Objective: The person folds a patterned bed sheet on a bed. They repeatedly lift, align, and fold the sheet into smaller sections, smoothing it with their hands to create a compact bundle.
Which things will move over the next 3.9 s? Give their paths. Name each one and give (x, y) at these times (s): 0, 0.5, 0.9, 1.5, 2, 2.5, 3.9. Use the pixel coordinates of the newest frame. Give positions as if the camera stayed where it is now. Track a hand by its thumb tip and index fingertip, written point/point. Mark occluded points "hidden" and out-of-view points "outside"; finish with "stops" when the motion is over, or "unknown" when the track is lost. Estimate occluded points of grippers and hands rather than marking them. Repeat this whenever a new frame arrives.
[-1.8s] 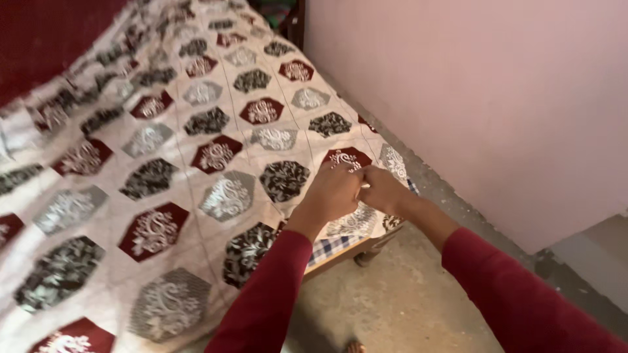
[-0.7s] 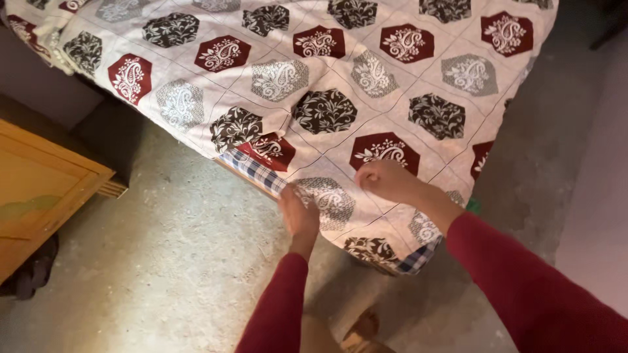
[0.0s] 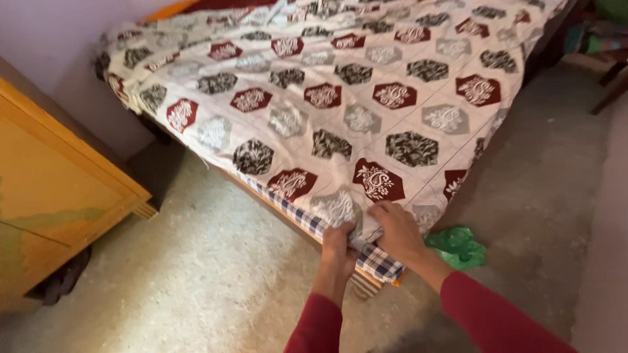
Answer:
white bed sheet with hexagon pattern: (329, 98) (357, 85) (363, 82) (385, 105) (389, 123) (364, 118) (495, 15)
left hand: (353, 221)/(354, 218) (352, 251)/(341, 250) (333, 288)/(329, 288) (329, 291)/(331, 298) (321, 280)/(314, 278) (334, 294)/(332, 297) (584, 24)/outside
right hand: (380, 234)/(370, 211) (432, 238)/(423, 232) (448, 243)/(438, 241) (426, 237)/(427, 229) (425, 185)/(411, 187) (435, 212)/(441, 213) (570, 23)/outside

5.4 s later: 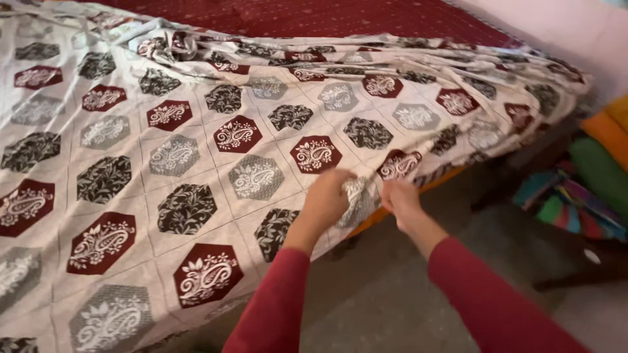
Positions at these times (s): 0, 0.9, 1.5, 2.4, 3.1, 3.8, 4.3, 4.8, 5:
white bed sheet with hexagon pattern: (226, 147) (259, 147) (240, 149) (323, 109) (323, 109) (323, 109) (323, 109) (324, 104) (336, 101)
left hand: (338, 190)/(354, 177) (371, 230)/(356, 201) (378, 268)/(377, 255) (364, 138)/(360, 88) (465, 23)/outside outside (425, 11)/(429, 9) (396, 46)/(377, 31) (383, 39)/(361, 32)
right hand: (390, 183)/(392, 182) (417, 177)/(400, 174) (473, 217)/(474, 220) (366, 128)/(364, 82) (463, 25)/outside outside (450, 18)/(445, 17) (437, 45)/(434, 49) (447, 21)/(449, 26)

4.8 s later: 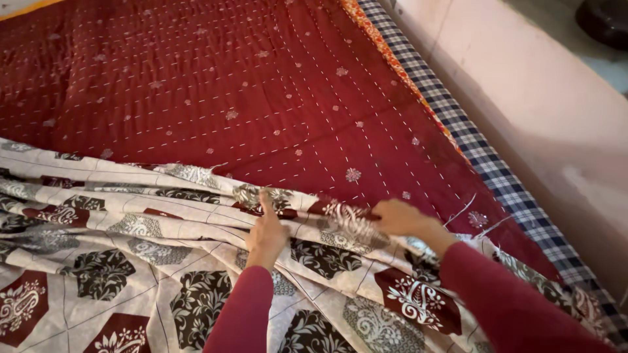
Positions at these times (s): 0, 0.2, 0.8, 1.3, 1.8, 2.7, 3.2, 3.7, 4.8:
white bed sheet with hexagon pattern: (196, 260) (213, 262) (272, 198) (301, 206) (363, 238) (363, 244) (374, 277) (342, 277) outside
left hand: (287, 229)/(258, 190) (267, 208)/(231, 184) (381, 81)/(359, 52) (412, 106)/(386, 65) (409, 160)/(395, 126) (521, 306)/(489, 259) outside/(482, 281) outside/(469, 297) outside
right hand: (376, 224)/(376, 221) (396, 195)/(403, 199) (550, 149)/(559, 139) (534, 178)/(556, 151) (520, 199)/(527, 169) (603, 334)/(620, 336) outside (539, 343)/(536, 319) outside

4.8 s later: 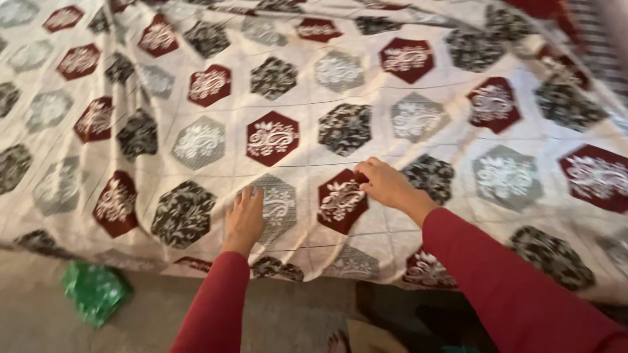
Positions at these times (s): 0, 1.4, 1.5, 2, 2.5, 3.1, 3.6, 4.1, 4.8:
white bed sheet with hexagon pattern: (285, 123) (254, 138) (263, 143) (287, 165) stops
left hand: (257, 214)/(260, 189) (270, 188)/(260, 172) (277, 204)/(276, 188) (310, 236)/(301, 212) (298, 273)/(296, 245) (277, 280)/(272, 209) (15, 189)/outside outside outside
right hand: (364, 187)/(358, 172) (332, 155)/(330, 144) (345, 177)/(341, 155) (407, 228)/(401, 203) (441, 269)/(440, 235) (280, 224)/(291, 188) (60, 157)/(61, 98) outside outside

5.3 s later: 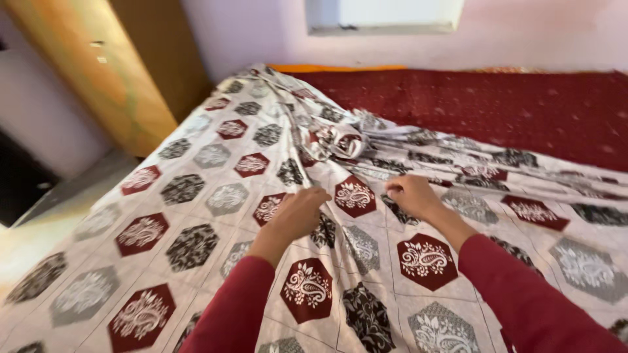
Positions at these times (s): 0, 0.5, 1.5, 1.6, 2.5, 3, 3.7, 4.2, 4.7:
white bed sheet with hexagon pattern: (314, 230) (314, 230) (339, 160) (340, 158) (362, 146) (291, 191) stops
left hand: (314, 209)/(328, 196) (358, 176)/(367, 173) (388, 142)/(401, 131) (390, 141)/(402, 133) (396, 63)/(394, 28) (386, 79)/(397, 34) (347, 76)/(342, 10) (219, 113)/(219, 32) (14, 188)/outside
right hand: (390, 192)/(388, 186) (431, 183)/(434, 177) (386, 158)/(392, 141) (388, 152)/(387, 150) (438, 51)/(454, 8) (382, 77)/(386, 48) (349, 67)/(343, 10) (206, 93)/(200, 60) outside

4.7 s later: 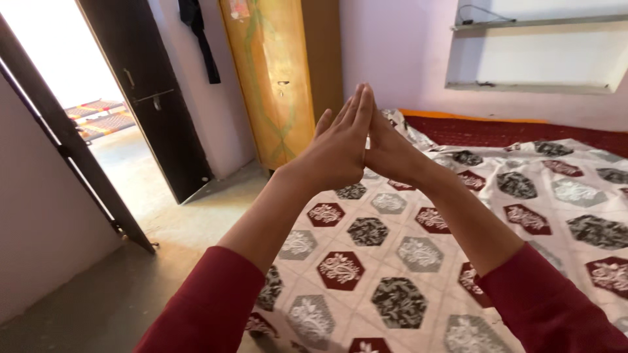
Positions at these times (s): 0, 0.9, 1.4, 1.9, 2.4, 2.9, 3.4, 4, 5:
white bed sheet with hexagon pattern: (432, 240) (432, 240) (432, 240) (432, 240) (432, 240) (432, 240) (432, 240) (432, 240) (510, 190)
left hand: (351, 156)/(365, 85) (254, 119)/(251, 60) (275, 106)/(284, 66) (334, 108)/(348, 74) (381, 80)/(400, 56) (414, 81)/(438, 59) (460, 80)/(484, 64) (487, 124)/(500, 129) (472, 124)/(471, 129)
right hand: (342, 148)/(362, 83) (239, 103)/(259, 58) (280, 105)/(295, 69) (338, 107)/(356, 77) (374, 68)/(397, 58) (419, 70)/(442, 65) (464, 74)/(486, 70) (505, 135)/(516, 140) (515, 174)/(526, 179)

